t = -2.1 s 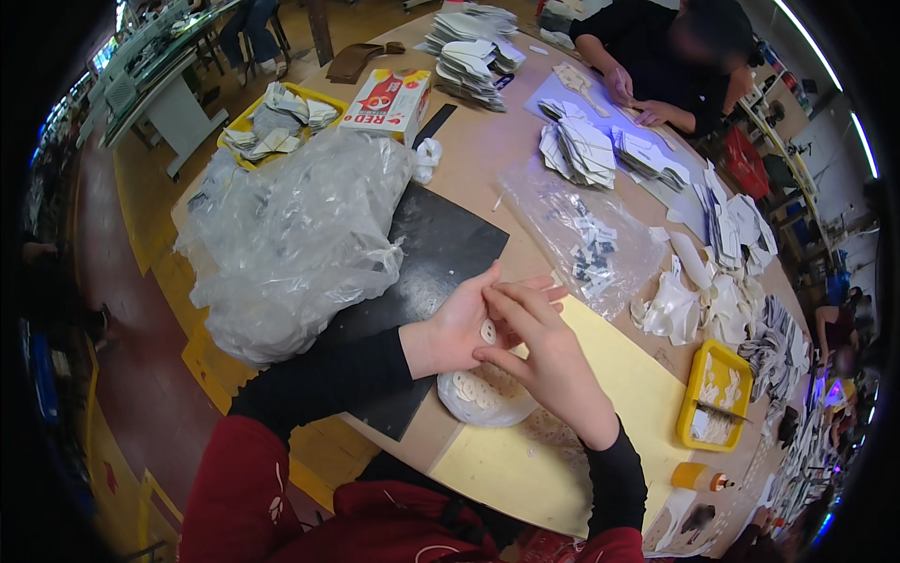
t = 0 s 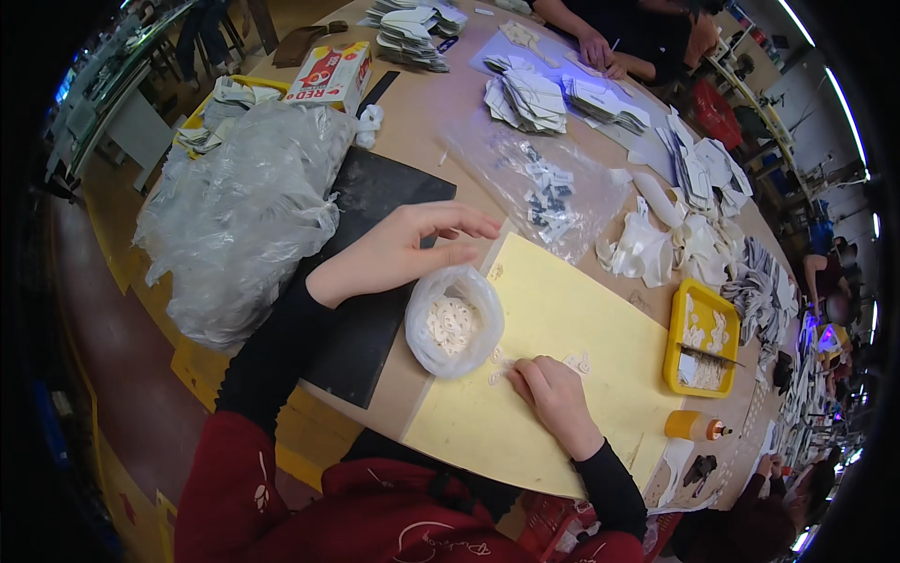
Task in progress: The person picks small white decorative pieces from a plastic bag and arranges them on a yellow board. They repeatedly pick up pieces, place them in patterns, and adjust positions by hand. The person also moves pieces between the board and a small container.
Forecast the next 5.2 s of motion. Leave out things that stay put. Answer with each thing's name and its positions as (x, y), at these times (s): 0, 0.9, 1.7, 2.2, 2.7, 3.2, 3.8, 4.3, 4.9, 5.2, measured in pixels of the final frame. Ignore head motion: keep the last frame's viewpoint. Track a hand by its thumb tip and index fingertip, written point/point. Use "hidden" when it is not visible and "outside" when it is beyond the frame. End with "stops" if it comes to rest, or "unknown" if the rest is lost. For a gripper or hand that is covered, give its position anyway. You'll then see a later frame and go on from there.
small bunch of white oval pieces: (515, 373) (585, 251) (448, 232) (453, 245) (454, 237) (449, 236) (458, 266) (439, 240) hidden hidden
left hand: (468, 261)/(489, 237) (439, 188)/(475, 201) (443, 194)/(481, 203) (455, 199)/(498, 213) (438, 185)/(499, 196) (432, 180)/(496, 194) (444, 194)/(515, 220) (420, 182)/(485, 190) (470, 219)/(523, 262) (459, 218)/(527, 295)
right hand: (512, 377)/(519, 369) (604, 227)/(587, 220) (461, 225)/(455, 200) (473, 250)/(469, 228) (491, 273)/(490, 257) (484, 313)/(481, 288) (469, 268)/(471, 248) (483, 307)/(480, 291) (624, 329)/(624, 312) (574, 383)/(610, 341)

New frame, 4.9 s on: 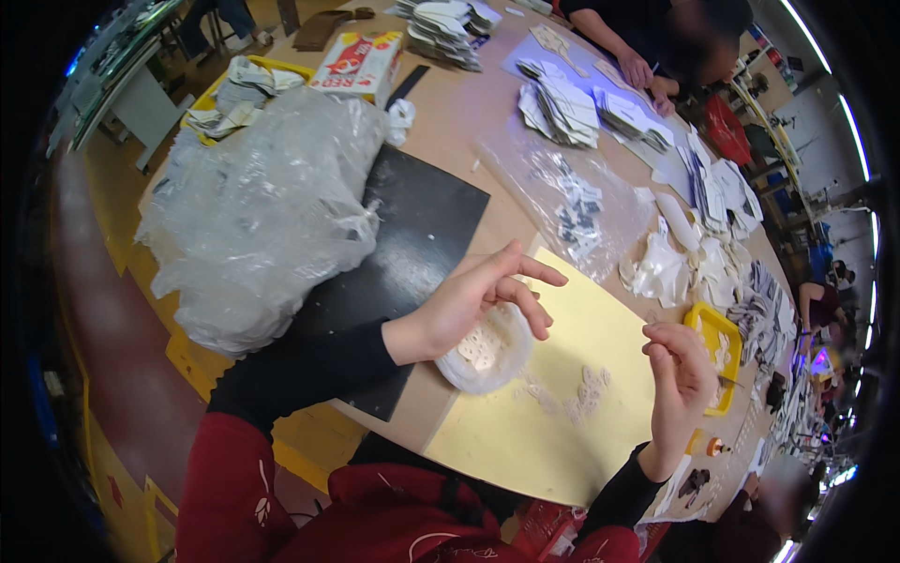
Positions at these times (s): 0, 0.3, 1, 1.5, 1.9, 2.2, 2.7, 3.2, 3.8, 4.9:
handful of white oval pieces: (592, 386) (592, 386) (575, 384) (621, 286) (456, 233) (471, 232) (475, 239) (477, 255) (473, 252) (481, 278)
left hand: (512, 236)/(557, 281) (505, 237)/(558, 315) (473, 227)/(544, 290) (478, 196)/(536, 223) (468, 209)/(490, 206) (477, 203)/(510, 203) (475, 202)/(526, 203) (479, 215)/(525, 226) (466, 203)/(521, 212) (481, 221)/(523, 246)
right hand: (647, 352)/(648, 336) (586, 396)/(623, 357) (550, 377)/(559, 371) (602, 253)/(594, 256) (463, 248)/(458, 234) (502, 230)/(494, 205) (517, 248)/(522, 233) (505, 269)/(507, 245) (523, 290)/(513, 269) (490, 281)/(494, 264)

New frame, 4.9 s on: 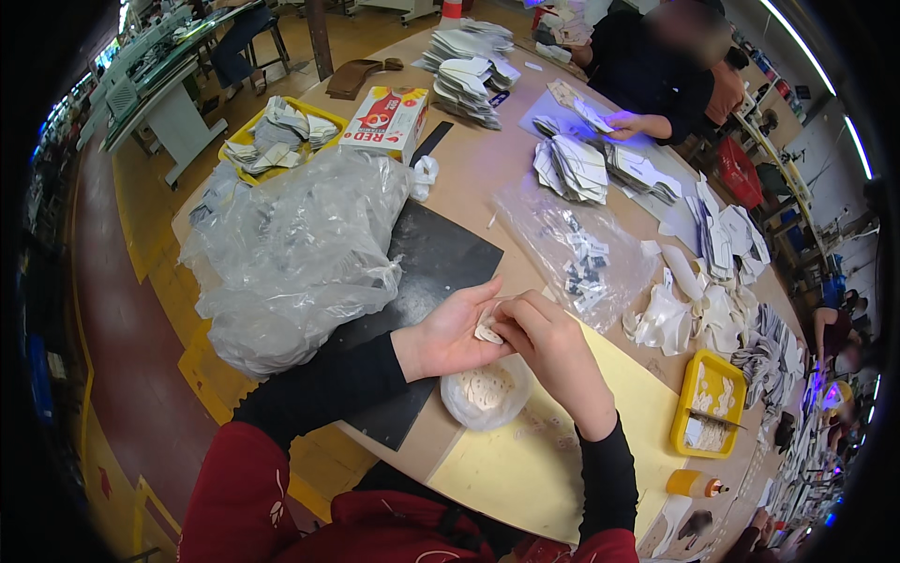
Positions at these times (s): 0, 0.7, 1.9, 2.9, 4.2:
handful of white oval pieces: (489, 327) (477, 308) (476, 294) hidden hidden
left hand: (495, 275)/(532, 299) (476, 254)/(529, 263) (481, 252)/(528, 258) (529, 326)/(541, 338) (519, 302)/(532, 317)
right hand: (500, 330)/(503, 315) (499, 348)/(498, 321) (499, 387)/(500, 373) (567, 457)/(577, 441) (560, 447)/(568, 428)

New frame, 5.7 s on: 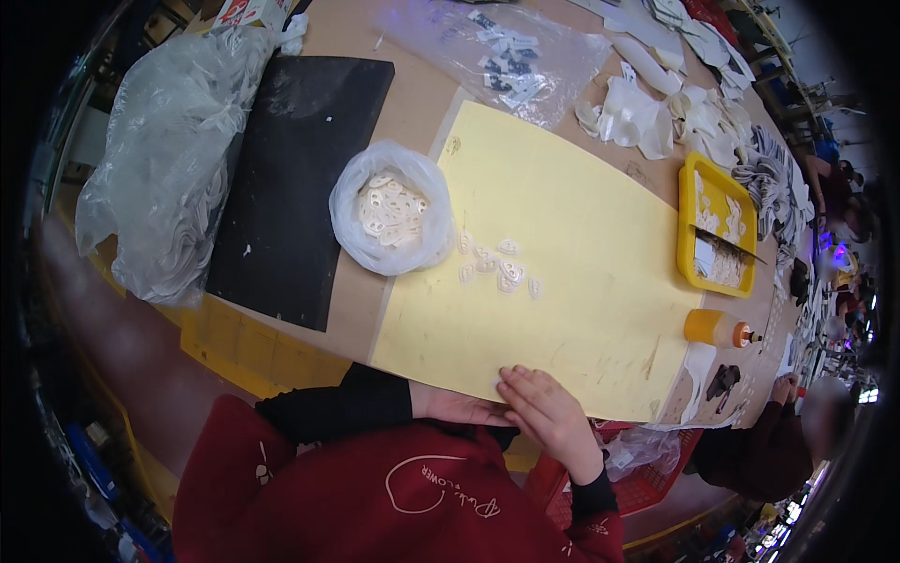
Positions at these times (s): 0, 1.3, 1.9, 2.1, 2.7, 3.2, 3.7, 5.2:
group of white oval pieces: (495, 267) (495, 267) (495, 267) (495, 267) (495, 267) (495, 267) (456, 410) (438, 409)
left hand: (497, 357)/(527, 376) (498, 372)/(530, 403) (498, 366)/(532, 398) (490, 363)/(519, 392) (492, 359)/(526, 400) (466, 361)/(478, 383) (485, 366)/(516, 407) (479, 362)/(514, 403)
right hand: (507, 412)/(502, 382) (539, 353)/(549, 297) (530, 376)/(534, 320) (497, 409)/(489, 354) (511, 341)/(511, 286) (462, 451)/(445, 412) (506, 325)/(499, 271) (506, 372)/(499, 320)

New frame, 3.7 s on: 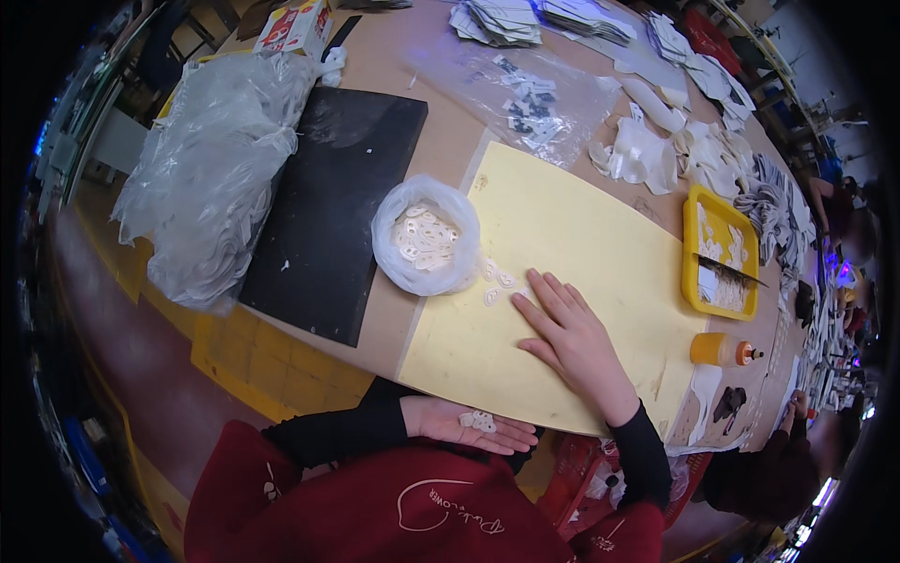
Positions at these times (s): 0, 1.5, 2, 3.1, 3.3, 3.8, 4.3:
group of white oval pieces: (478, 421) (458, 418) (462, 418) hidden hidden hidden hidden
cluster of white oval pieces: hidden hidden hidden hidden hidden (719, 210) (584, 265)
left hand: (500, 390)/(530, 429) (495, 386)/(528, 425) (477, 392)/(481, 409) (461, 283)/(412, 332) (474, 184)/(450, 222) (446, 241)/(443, 232) (513, 336)/(513, 287)
right hand: (523, 349)/(517, 299) (523, 392)/(517, 344) (471, 463)/(458, 434) (687, 211)/(689, 215) (687, 206)/(688, 206) (710, 205)/(713, 210) (590, 278)/(589, 263)

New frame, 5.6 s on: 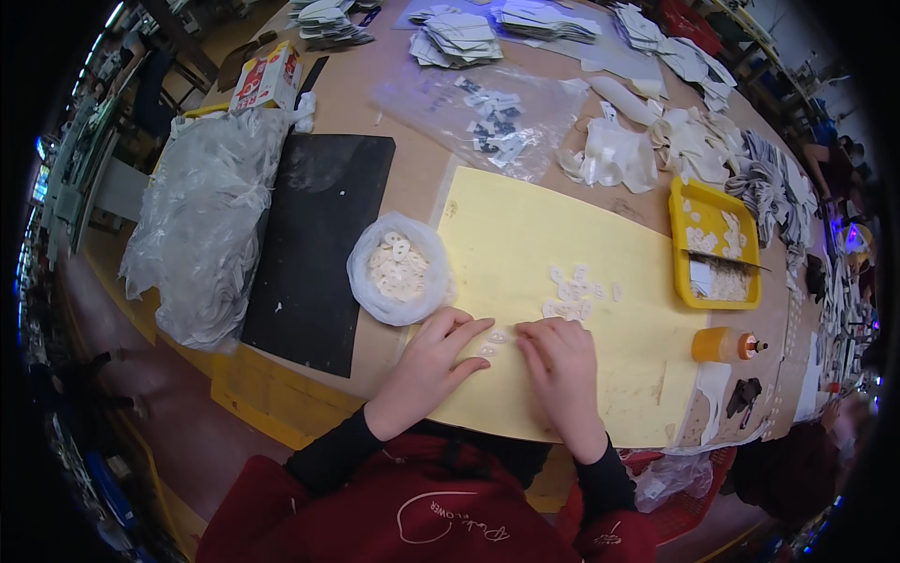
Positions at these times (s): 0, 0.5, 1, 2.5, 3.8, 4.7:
left hand: (487, 364)/(487, 333) (490, 371)/(497, 345) (474, 389)/(510, 413) (509, 476)/(477, 490) (524, 451)/(522, 468) (487, 401)/(510, 418)
right hand: (521, 345)/(524, 333) (508, 363)/(513, 332) (477, 422)/(465, 386) (558, 365)/(556, 346) (573, 366)/(581, 362) (480, 479)/(473, 446)

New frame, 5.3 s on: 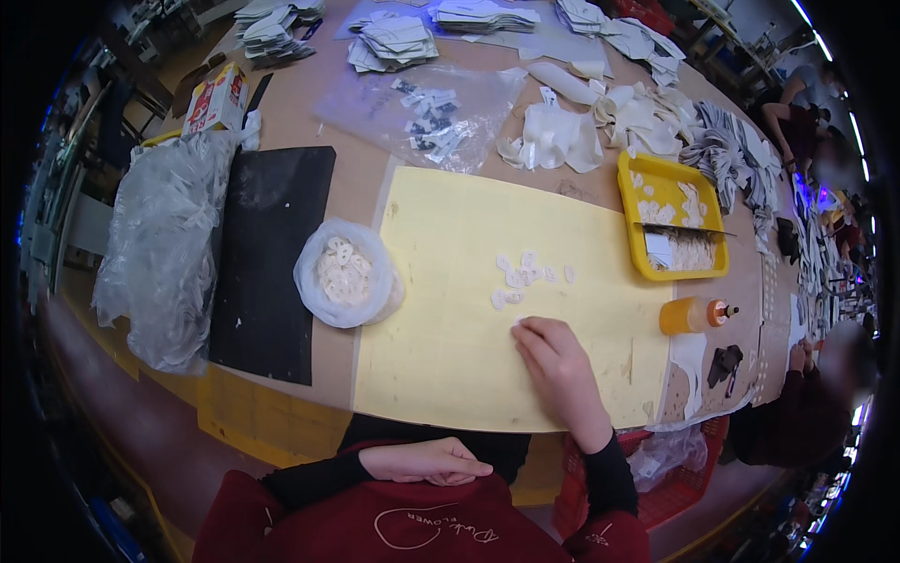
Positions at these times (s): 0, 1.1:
left hand: (491, 462)/(445, 475) (480, 376)/(479, 364)
right hand: (528, 355)/(519, 329) (509, 352)/(507, 338)

